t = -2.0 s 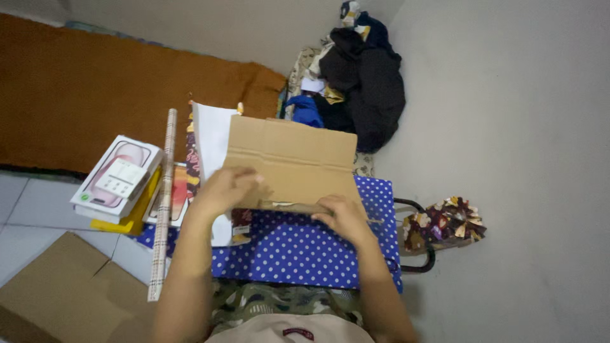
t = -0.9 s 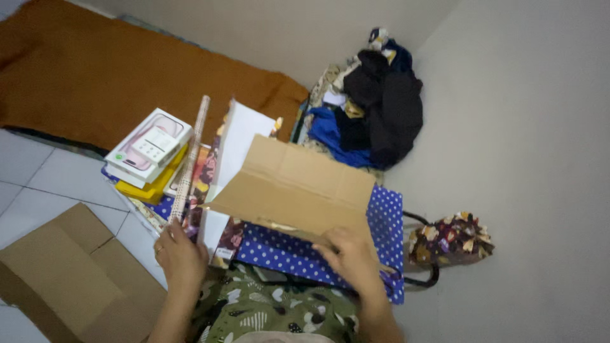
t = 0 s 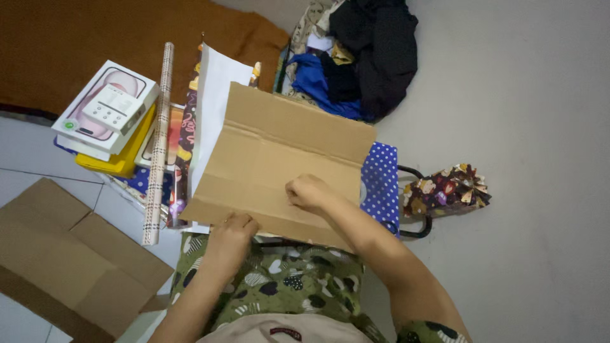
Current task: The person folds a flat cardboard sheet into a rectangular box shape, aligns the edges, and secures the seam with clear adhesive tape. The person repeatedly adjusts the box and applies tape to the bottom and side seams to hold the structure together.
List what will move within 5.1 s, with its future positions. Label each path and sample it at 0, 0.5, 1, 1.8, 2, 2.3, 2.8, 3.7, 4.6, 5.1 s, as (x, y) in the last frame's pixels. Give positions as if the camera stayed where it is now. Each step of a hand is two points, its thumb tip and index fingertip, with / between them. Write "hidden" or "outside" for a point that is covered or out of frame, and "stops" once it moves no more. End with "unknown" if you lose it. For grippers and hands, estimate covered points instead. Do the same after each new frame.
brown printed cardboard sheet: (281, 170) (285, 169) (287, 170) (289, 170) (280, 166) (285, 164) (292, 167) (293, 173) stops
left hand: (249, 235)/(254, 231) (250, 227)/(257, 219) (256, 213)/(266, 200) (258, 201)/(266, 189) (246, 201)/(248, 192) (243, 190)/(242, 181) (206, 205)/(170, 159) (213, 194)/(212, 187) (222, 176)/(210, 181) (224, 175)/(210, 177)
right hand: (290, 202)/(292, 198) (293, 208)/(293, 206) (287, 210)/(287, 208) (297, 209)/(295, 210) (324, 202)/(319, 214) (364, 233)/(348, 212) (349, 238)/(346, 228) (346, 227)/(348, 222) (344, 210)/(349, 206) (344, 210)/(345, 206)

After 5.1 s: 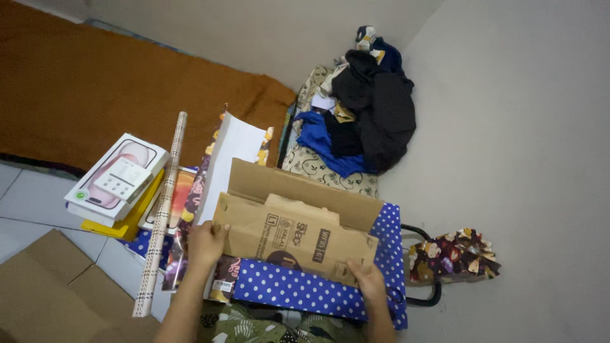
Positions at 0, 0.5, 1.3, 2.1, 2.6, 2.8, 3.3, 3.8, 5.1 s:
brown printed cardboard sheet: (298, 224) (295, 223) (287, 220) (292, 236) (292, 238) (291, 240) (293, 240) (293, 237) (338, 248)
left hand: (228, 224)/(214, 225) (291, 249)/(294, 201) (299, 259)/(305, 222) (298, 261)/(292, 232) (289, 256)/(281, 241) (284, 263)/(271, 247) (277, 268)/(281, 238) (275, 261)/(295, 225) (310, 255)/(306, 227)
right hand: (349, 262)/(351, 257) (351, 271)/(354, 262) (322, 192)/(325, 160) (316, 239)/(307, 226) (310, 261)/(301, 243) (307, 263)/(299, 243) (295, 272)/(299, 249) (400, 283)/(406, 274) (407, 257)/(365, 229)

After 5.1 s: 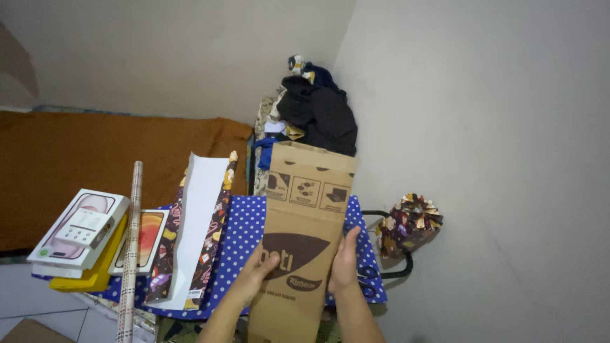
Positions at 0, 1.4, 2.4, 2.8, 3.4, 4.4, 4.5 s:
brown printed cardboard sheet: (300, 243) (247, 229) (249, 216) (266, 212) (298, 249) (299, 265) (293, 249)
left hand: (276, 255)/(272, 235) (220, 218)/(255, 210) (222, 219)/(248, 206) (241, 197)/(260, 197) (277, 227)/(281, 232) (281, 262)/(272, 254) (278, 248)/(270, 245)
right hand: (356, 231)/(319, 219) (327, 234)/(304, 231) (305, 244)/(308, 231) (343, 222)/(339, 210) (341, 227)/(312, 227) (333, 255)/(304, 249) (329, 238)/(301, 232)

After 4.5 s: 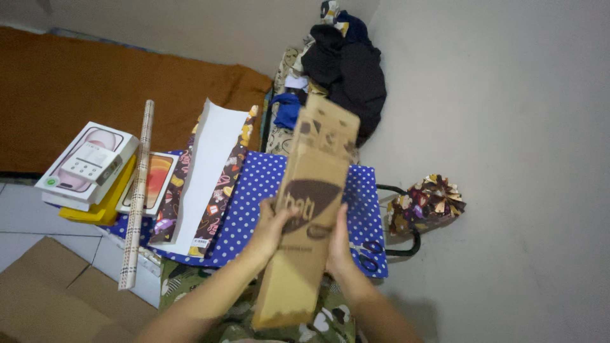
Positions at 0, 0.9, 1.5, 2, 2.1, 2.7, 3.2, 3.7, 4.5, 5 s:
brown printed cardboard sheet: (308, 212) (325, 182) (307, 182) (295, 194) (300, 190) (306, 188) (301, 192) (306, 190) (297, 183) (288, 183)
left hand: (294, 208)/(285, 203) (317, 237)/(317, 206) (270, 233)/(246, 180) (275, 216)/(259, 169) (271, 219)/(273, 175) (278, 210)/(289, 193) (281, 219)/(290, 178) (286, 210)/(306, 176) (278, 212)/(280, 168) (253, 202)/(262, 173)
right hand: (346, 206)/(318, 196) (325, 199)/(345, 178) (341, 170)/(319, 162) (312, 173)/(292, 161) (318, 175)/(298, 165) (322, 179)/(302, 170) (314, 180)/(303, 170) (312, 218)/(327, 193) (305, 216)/(326, 187) (323, 212)/(324, 193)

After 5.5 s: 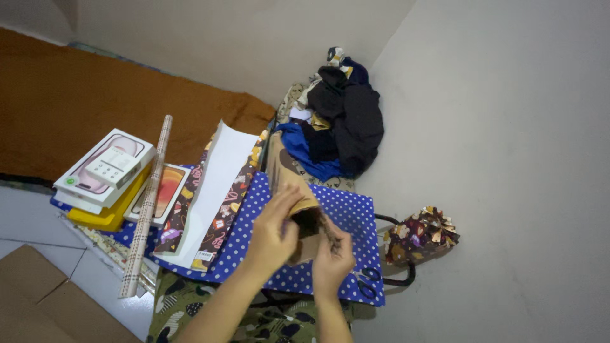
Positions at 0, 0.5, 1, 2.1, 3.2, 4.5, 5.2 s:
brown printed cardboard sheet: (294, 195) (292, 197) (287, 208) (279, 198) (303, 190) (296, 194) (292, 204)
left hand: (286, 224)/(297, 196) (273, 242)/(278, 204) (264, 265)/(281, 237) (277, 265)/(272, 231) (293, 218)/(279, 197) (276, 233)/(275, 215) (289, 234)/(275, 232)
right hand: (324, 232)/(327, 225) (307, 241)/(319, 216) (292, 269)/(294, 250) (286, 274)/(283, 250) (317, 248)/(326, 223) (293, 261)/(302, 233) (285, 275)/(292, 247)

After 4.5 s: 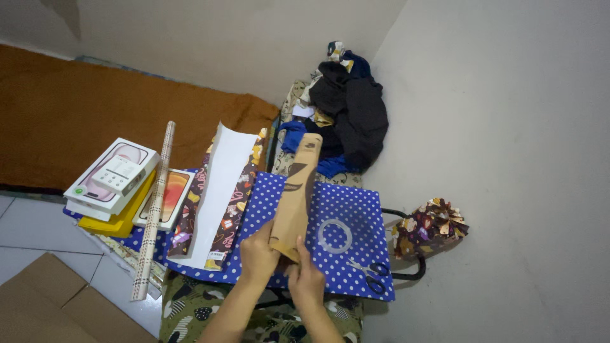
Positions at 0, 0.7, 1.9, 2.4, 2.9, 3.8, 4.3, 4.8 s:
brown printed cardboard sheet: (295, 197) (293, 206) (286, 210) (322, 193) (300, 183) (321, 195) (325, 195) (325, 180)
left hand: (277, 237)/(275, 219) (290, 237)/(278, 236) (264, 211)/(262, 212) (278, 208)/(295, 220) (289, 193)/(314, 194) (300, 202)/(331, 204) (297, 197)/(328, 201) (308, 191)/(334, 192)
right hand: (297, 264)/(303, 236) (290, 278)/(296, 250) (286, 279)/(284, 253) (340, 234)/(355, 212) (337, 220)/(353, 196) (347, 224)/(363, 215) (342, 228)/(362, 217) (362, 195)/(358, 177)

